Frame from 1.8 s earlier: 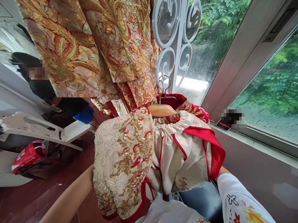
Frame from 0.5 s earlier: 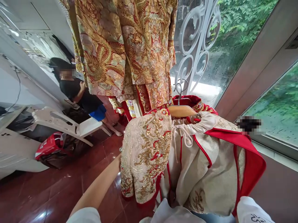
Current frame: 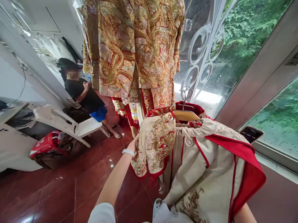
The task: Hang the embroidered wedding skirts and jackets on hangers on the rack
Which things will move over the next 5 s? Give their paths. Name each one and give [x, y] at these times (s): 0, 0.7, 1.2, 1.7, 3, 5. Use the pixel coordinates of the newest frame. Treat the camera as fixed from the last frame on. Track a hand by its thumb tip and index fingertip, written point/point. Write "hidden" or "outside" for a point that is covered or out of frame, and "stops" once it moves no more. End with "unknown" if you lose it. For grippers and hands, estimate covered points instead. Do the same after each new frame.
cream embroidered jacket with red trim: [170, 142] [168, 137] [166, 141] [170, 146] [179, 141] [165, 140]
left hand: [144, 137]/[143, 132] [142, 127]/[145, 127] [148, 134]/[144, 127] [149, 134]/[145, 128] unknown

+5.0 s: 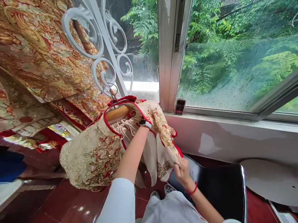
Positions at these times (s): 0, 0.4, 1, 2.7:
cream embroidered jacket with red trim: [119, 146] [119, 143] [128, 140] [142, 128]
right hand: [174, 156]/[175, 163] [166, 151]/[165, 143] [154, 136]/[154, 138] [170, 138]/[170, 137]

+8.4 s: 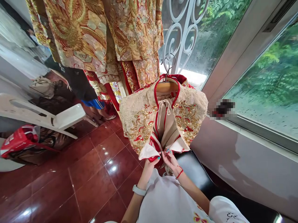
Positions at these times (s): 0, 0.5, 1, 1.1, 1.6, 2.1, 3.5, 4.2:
left hand: [160, 158]/[159, 153] [160, 155]/[158, 154] [160, 155]/[157, 154] [160, 155]/[158, 155] [160, 155]/[158, 156] [160, 155]/[155, 160] [160, 151]/[158, 155] [160, 144]/[158, 145]
right hand: [165, 153]/[168, 152] [166, 156]/[169, 155] [162, 156]/[163, 154] [161, 156]/[162, 154] [161, 155]/[162, 154] [160, 153]/[162, 155] [160, 148]/[164, 151] [160, 146]/[165, 151]

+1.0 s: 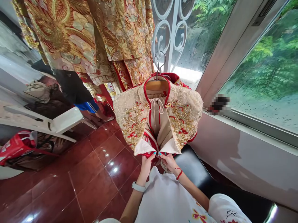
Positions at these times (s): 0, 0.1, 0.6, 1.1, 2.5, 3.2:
left hand: [156, 153]/[154, 153] [157, 154]/[155, 153] [157, 154]/[156, 155] [157, 153]/[153, 159] [158, 150]/[156, 153] [157, 143]/[155, 144]
right hand: [159, 155]/[160, 152] [158, 155]/[159, 153] [158, 154]/[160, 153] [158, 152]/[160, 154] [157, 147]/[161, 150] [156, 144]/[161, 149]

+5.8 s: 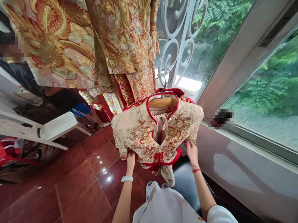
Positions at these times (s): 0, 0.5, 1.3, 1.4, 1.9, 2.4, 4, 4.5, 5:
right hand: [187, 140]/[186, 141] [198, 105]/[197, 108] [178, 138]/[177, 136] [163, 145]/[164, 145] [159, 154]/[163, 161] [160, 154]/[163, 160] unknown

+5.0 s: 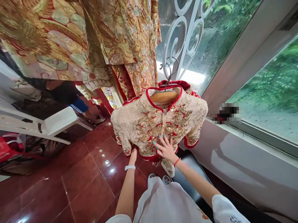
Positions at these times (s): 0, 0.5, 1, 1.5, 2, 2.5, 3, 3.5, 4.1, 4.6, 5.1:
cream embroidered jacket with red trim: [162, 124] [161, 128] [164, 128] [160, 124] [161, 124] [163, 129] [163, 122] [161, 123] [160, 127] [161, 131] [164, 126]
right hand: [159, 149]/[154, 144] [195, 117]/[205, 106] [205, 99]/[200, 100] [198, 107]/[197, 97] [197, 109]/[199, 97] [199, 110]/[201, 100] [199, 112]/[202, 100] [197, 110]/[200, 100] [165, 117]/[166, 119] [165, 113]/[165, 116] [163, 147]/[169, 152]

